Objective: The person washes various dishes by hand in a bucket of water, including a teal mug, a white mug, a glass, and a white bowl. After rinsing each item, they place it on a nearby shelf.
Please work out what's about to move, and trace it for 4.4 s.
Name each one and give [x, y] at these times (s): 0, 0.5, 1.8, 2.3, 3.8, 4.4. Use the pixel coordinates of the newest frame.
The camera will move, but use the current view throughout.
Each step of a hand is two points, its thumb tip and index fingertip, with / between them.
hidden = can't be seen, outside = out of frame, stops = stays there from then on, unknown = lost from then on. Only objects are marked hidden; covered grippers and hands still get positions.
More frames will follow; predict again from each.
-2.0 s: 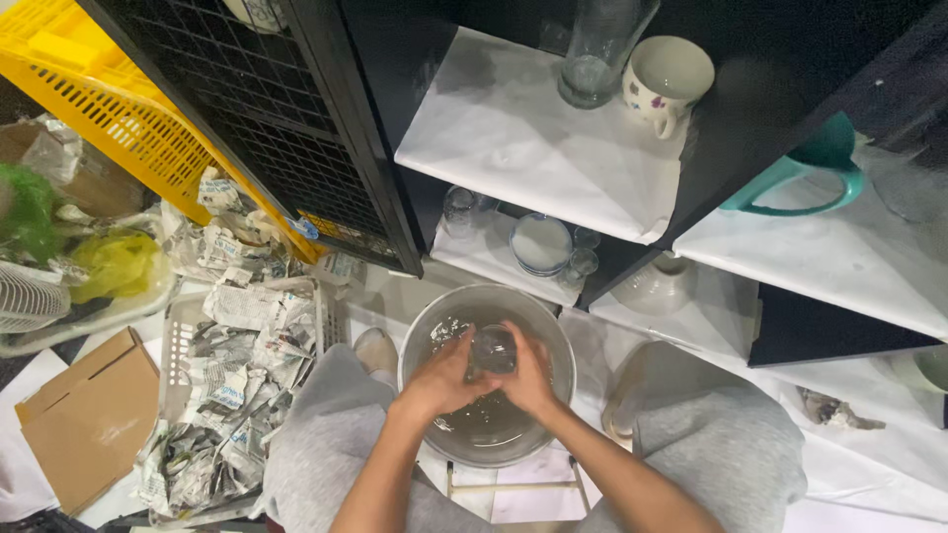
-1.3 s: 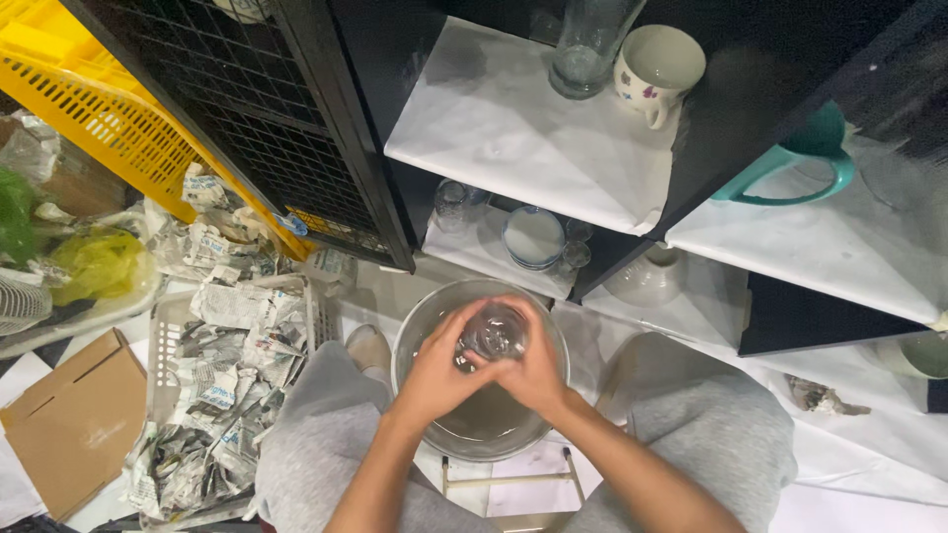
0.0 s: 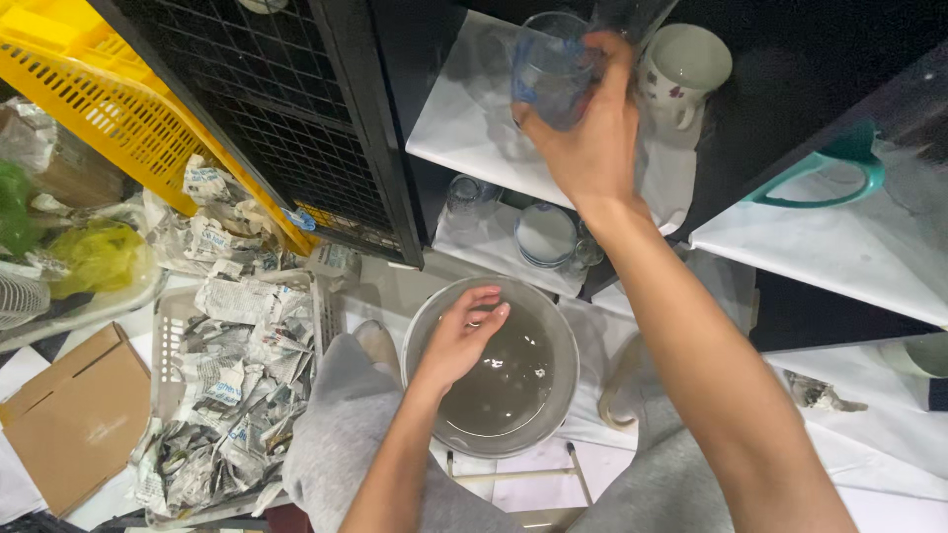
drinking glass with blue print: [554, 70] [541, 46] stops
white ceramic bowl: [669, 274] [669, 274] [669, 274] [669, 274] [669, 284] [609, 352]
left hand: [504, 312]/[497, 294] [513, 321]/[503, 296] [501, 375]/[498, 358] [517, 378]/[520, 356] [556, 406]/[544, 400] [517, 351]/[536, 351]
right hand: [524, 113]/[597, 38] [502, 134]/[526, 79] [547, 387]/[542, 361] [599, 385]/[600, 361] [656, 331]/[659, 280] [656, 330]/[633, 325]

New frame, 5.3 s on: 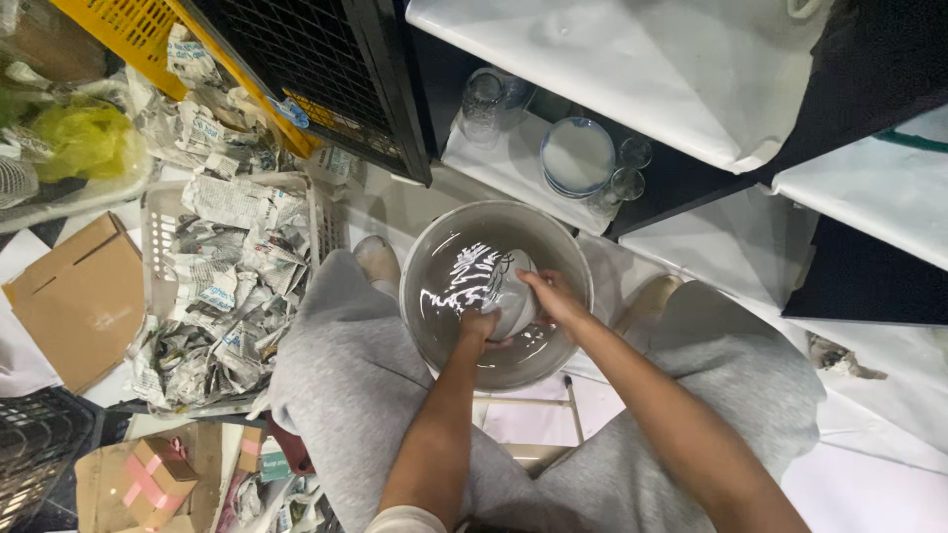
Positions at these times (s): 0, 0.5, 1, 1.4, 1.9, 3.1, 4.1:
white ceramic bowl: [504, 296] [507, 288] [501, 292] [506, 303] [490, 311] [508, 316] [510, 334]
left hand: [500, 310]/[486, 311] [504, 314]/[496, 308] [488, 314]/[485, 299] [490, 288]/[497, 293] [473, 280]/[479, 300] [489, 290]/[492, 308] [474, 295]/[465, 319]
right hand: [522, 274]/[538, 277] [540, 298]/[547, 291] [517, 305]/[541, 265] [489, 298]/[498, 300] [492, 346]/[488, 337] [509, 284]/[502, 284] [510, 286]/[511, 302]

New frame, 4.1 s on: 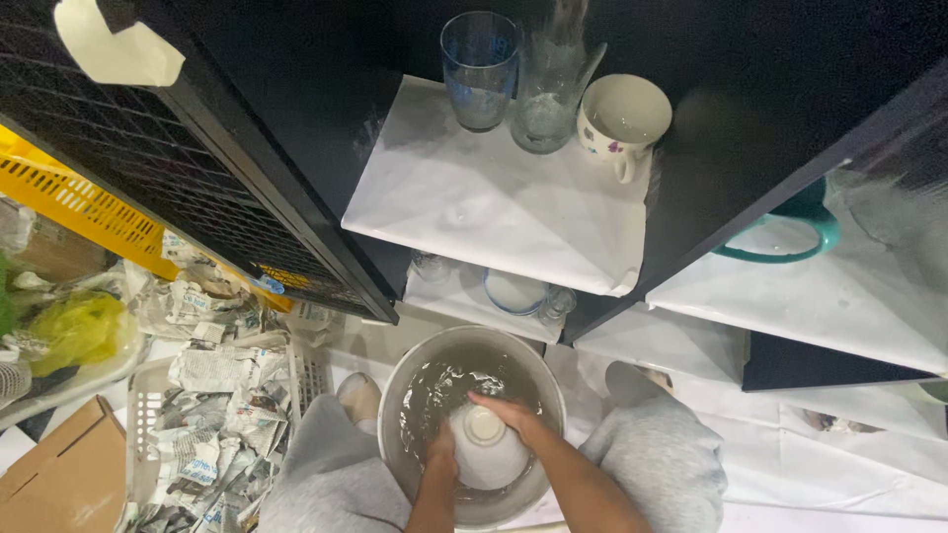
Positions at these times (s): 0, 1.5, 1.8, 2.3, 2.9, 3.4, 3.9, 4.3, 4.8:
white ceramic bowl: [487, 443] [477, 436] [477, 426] [488, 442] [475, 439] [477, 435] [468, 435] [471, 425] [495, 420]
left hand: [447, 408]/[444, 432] [439, 417]/[461, 421] [441, 417]/[469, 422] [474, 406]/[471, 409] [438, 422]/[452, 429] [454, 401]/[473, 412] [466, 404]/[473, 425] [460, 435]/[455, 436] [478, 442]/[483, 427]
right hand: [474, 398]/[482, 410] [476, 402]/[482, 395] [473, 397]/[495, 388] [486, 385]/[489, 401] [469, 405]/[497, 398] [466, 406]/[469, 403] [471, 458]/[466, 445] [484, 430]/[482, 435] [478, 412]/[471, 397]

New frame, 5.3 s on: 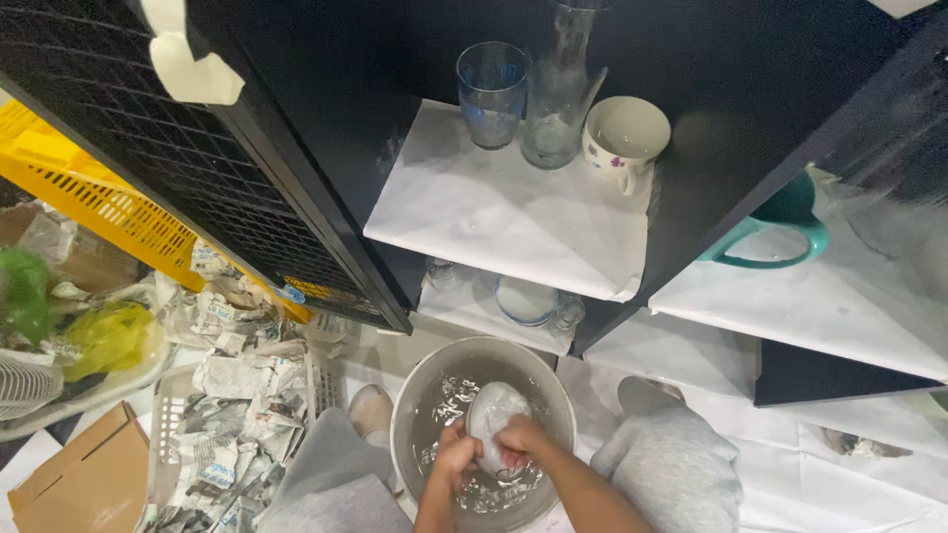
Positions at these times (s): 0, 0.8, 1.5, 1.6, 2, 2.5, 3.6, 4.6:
white ceramic bowl: [498, 426] [480, 418] [478, 404] stops
left hand: [480, 450]/[475, 416] [480, 438]/[484, 427] [466, 435]/[447, 398] [463, 436]/[444, 396] [456, 442]/[452, 387] [441, 460]/[467, 401] [421, 442]/[428, 409] [422, 432]/[430, 393]
right hand: [496, 443]/[500, 446] [497, 423]/[492, 397] [509, 421]/[525, 386] [507, 417]/[523, 383] [501, 405]/[501, 405] [508, 401]/[505, 406] [538, 418]/[534, 394] [539, 425]/[520, 382]

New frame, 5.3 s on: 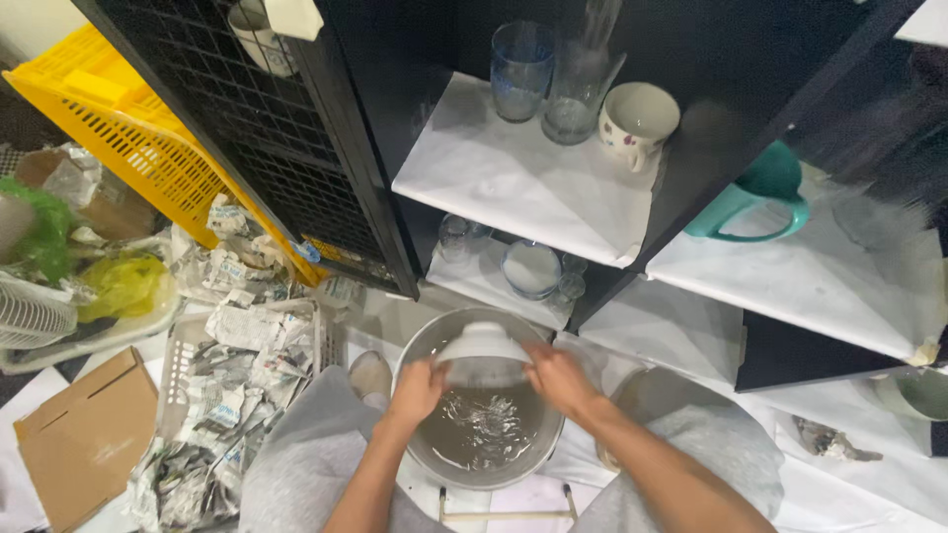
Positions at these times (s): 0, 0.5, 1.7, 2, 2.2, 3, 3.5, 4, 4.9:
white ceramic bowl: [483, 351] [489, 380] [479, 384] [482, 351] [488, 397] [490, 400] [495, 361] [488, 345] [503, 234]
left hand: [442, 374]/[443, 364] [447, 370]/[445, 339] [477, 381]/[444, 346] [474, 378]/[439, 340] [479, 386]/[454, 374] [475, 439]/[459, 369] [489, 391]/[450, 334] [478, 379]/[438, 331] [470, 289]/[408, 216]
right hand: [527, 369]/[519, 339] [522, 386]/[520, 330] [491, 389]/[513, 357] [495, 378]/[534, 337] [495, 378]/[521, 371] [504, 437]/[519, 363] [511, 402]/[546, 344] [508, 384]/[543, 317] [545, 316]/[559, 297]

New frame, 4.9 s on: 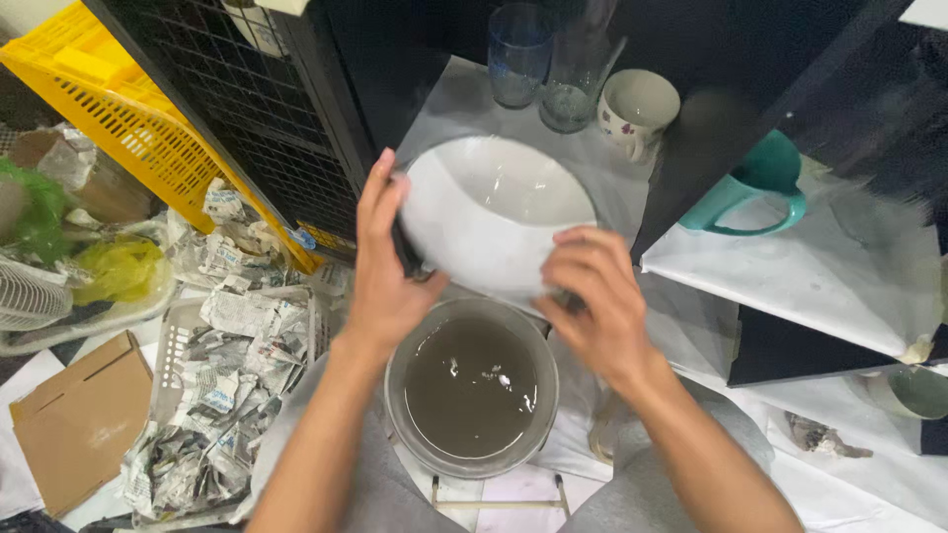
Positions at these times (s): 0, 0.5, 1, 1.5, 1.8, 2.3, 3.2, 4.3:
white ceramic bowl: [496, 219] [482, 135] [471, 126] [477, 134] [543, 336] [644, 308] [641, 298] [641, 298]
left hand: [462, 272]/[402, 195] [453, 289]/[438, 250] [476, 302]/[469, 264] [483, 309]/[485, 290] [488, 339]/[494, 319] [552, 384]/[562, 367] [545, 397]/[553, 374] [490, 408]/[492, 378]
right hand: [536, 300]/[549, 280] [491, 204]/[498, 191] [466, 199]/[467, 175] [482, 217]/[486, 203] [585, 409]/[582, 387] [632, 356]/[637, 348] [700, 271]/[739, 252] [647, 365]/[651, 345]

